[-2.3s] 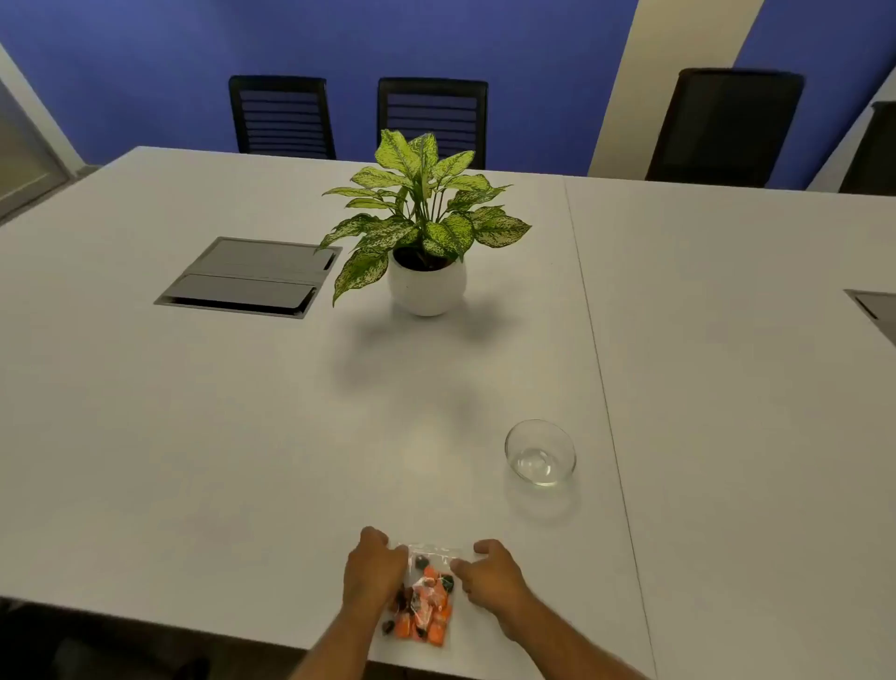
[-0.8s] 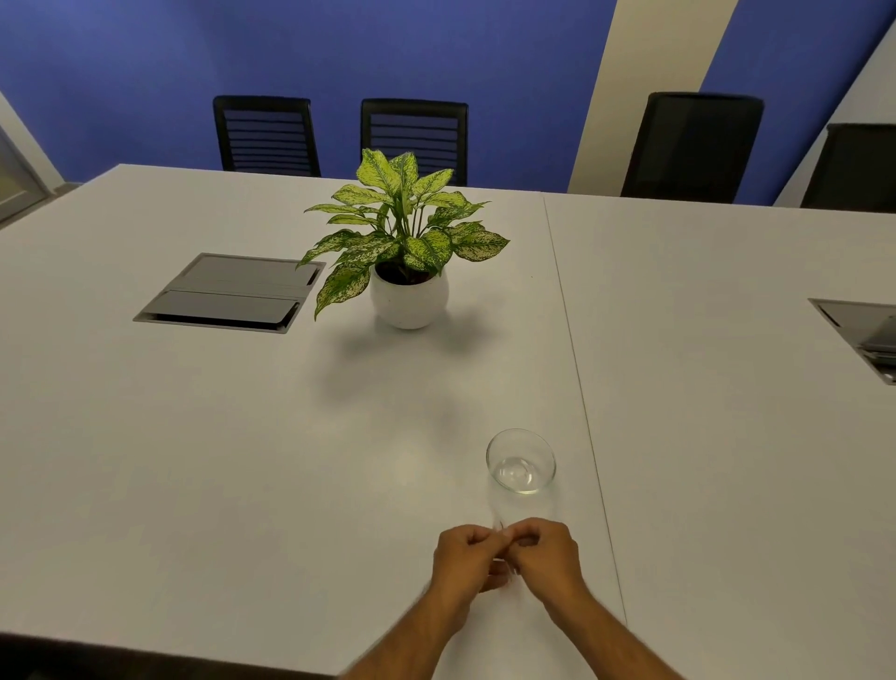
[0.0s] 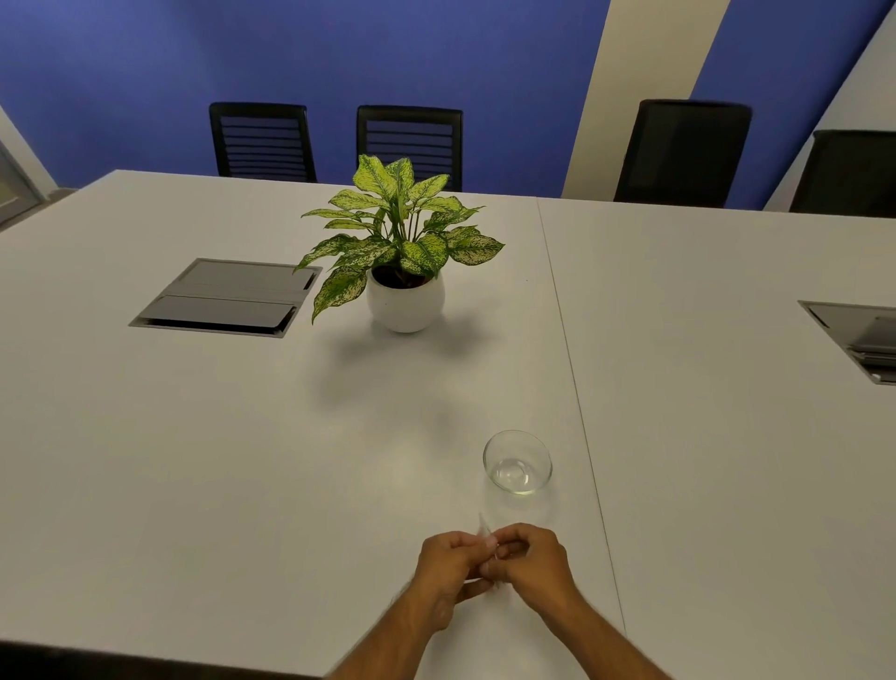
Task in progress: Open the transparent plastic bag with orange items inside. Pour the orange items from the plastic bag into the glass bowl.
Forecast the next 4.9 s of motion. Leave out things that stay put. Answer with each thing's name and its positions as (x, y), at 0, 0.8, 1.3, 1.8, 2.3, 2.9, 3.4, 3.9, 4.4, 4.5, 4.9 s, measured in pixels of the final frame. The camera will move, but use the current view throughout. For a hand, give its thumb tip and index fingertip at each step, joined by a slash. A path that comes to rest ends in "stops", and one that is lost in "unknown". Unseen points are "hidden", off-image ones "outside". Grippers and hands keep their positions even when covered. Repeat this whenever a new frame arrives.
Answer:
transparent plastic bag: (490, 555) (490, 565) (490, 563) (484, 566) (482, 564) (478, 531) (493, 497) (515, 473) (546, 451) (544, 449) (541, 436)
bunch of small orange and black items: hidden (491, 583) (491, 571) (487, 573) (484, 563) (481, 534) (495, 503) (520, 484) (559, 468) (555, 465) (529, 455)
left hand: (495, 543)/(495, 552) (488, 549)/(496, 562) (488, 548)/(476, 565) (488, 548)/(472, 557) (471, 545)/(469, 558) (511, 576)/(487, 501) (523, 529)/(507, 485) (553, 516)/(531, 454) (477, 484)/(450, 455) (483, 484)/(456, 452) (484, 498)/(457, 462)
right hand: (484, 576)/(490, 550) (501, 550)/(495, 558) (508, 531)/(514, 553) (500, 546)/(492, 535) (475, 566)/(488, 541) (473, 541)/(482, 499) (526, 466)/(516, 478) (523, 452)/(498, 460) (562, 433)/(556, 436) (562, 431)/(563, 428) (541, 425)/(548, 410)

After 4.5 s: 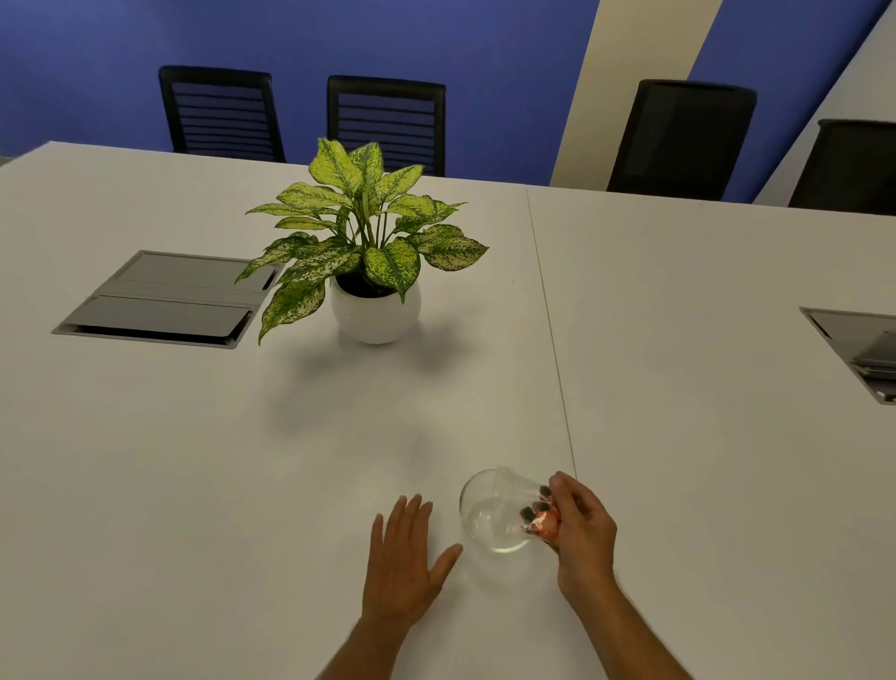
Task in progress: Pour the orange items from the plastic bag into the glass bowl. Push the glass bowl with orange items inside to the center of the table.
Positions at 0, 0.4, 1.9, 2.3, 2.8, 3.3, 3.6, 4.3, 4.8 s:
transparent plastic bag: (529, 509) (526, 492) (523, 490) (487, 527) (457, 571) (409, 646) (392, 660) (397, 648) (397, 648)
bunch of small orange and black items: (542, 519) (512, 505) (494, 515) stops
left hand: (458, 543)/(428, 499) (459, 553)/(430, 504) (445, 521)/(424, 495) (454, 505)/(456, 519) (422, 562)/(425, 550) (365, 634)/(372, 622) (343, 657)/(347, 643) (397, 558)/(382, 568) (461, 487)/(475, 499)
right hand: (551, 484)/(552, 478) (526, 474)/(534, 454) (532, 481)/(538, 450) (506, 503)/(518, 474) (494, 592)/(491, 564) (453, 676)/(443, 649) outside/(424, 645) (506, 571)/(518, 569) (546, 501)/(526, 502)

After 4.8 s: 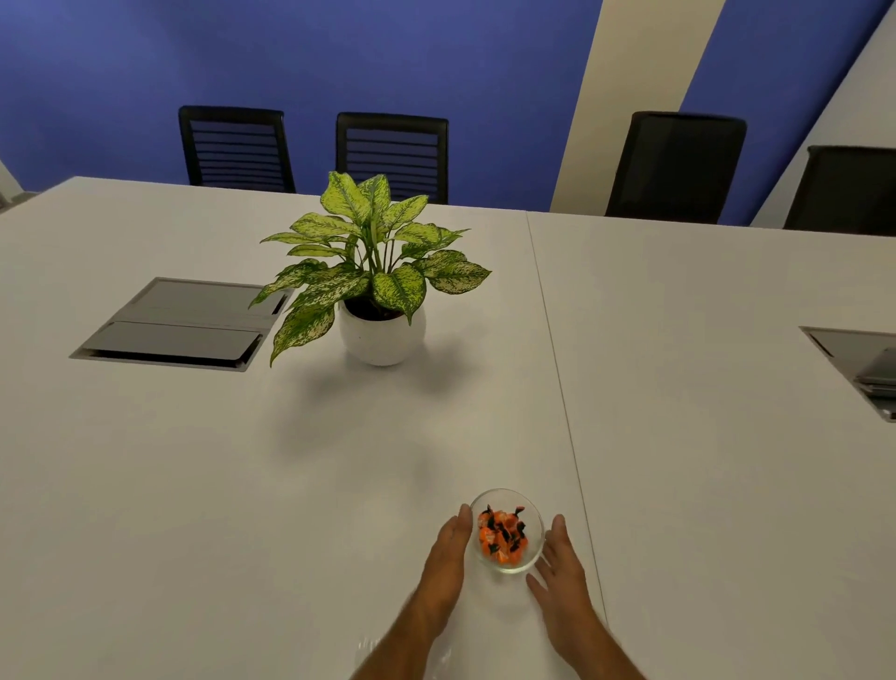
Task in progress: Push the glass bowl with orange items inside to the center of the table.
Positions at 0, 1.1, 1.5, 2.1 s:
bunch of small orange and black items: (503, 536) (507, 402) (507, 367) (505, 357)
small glass bowl: (505, 530) (511, 397) (510, 362) (508, 350)
left hand: (467, 505)/(482, 518) (486, 365)/(495, 379) (493, 326)/(499, 347) (489, 316)/(491, 341)
right hand: (552, 519)/(533, 521) (541, 378)/(533, 382) (534, 341)/(526, 350) (530, 329)/(524, 339)

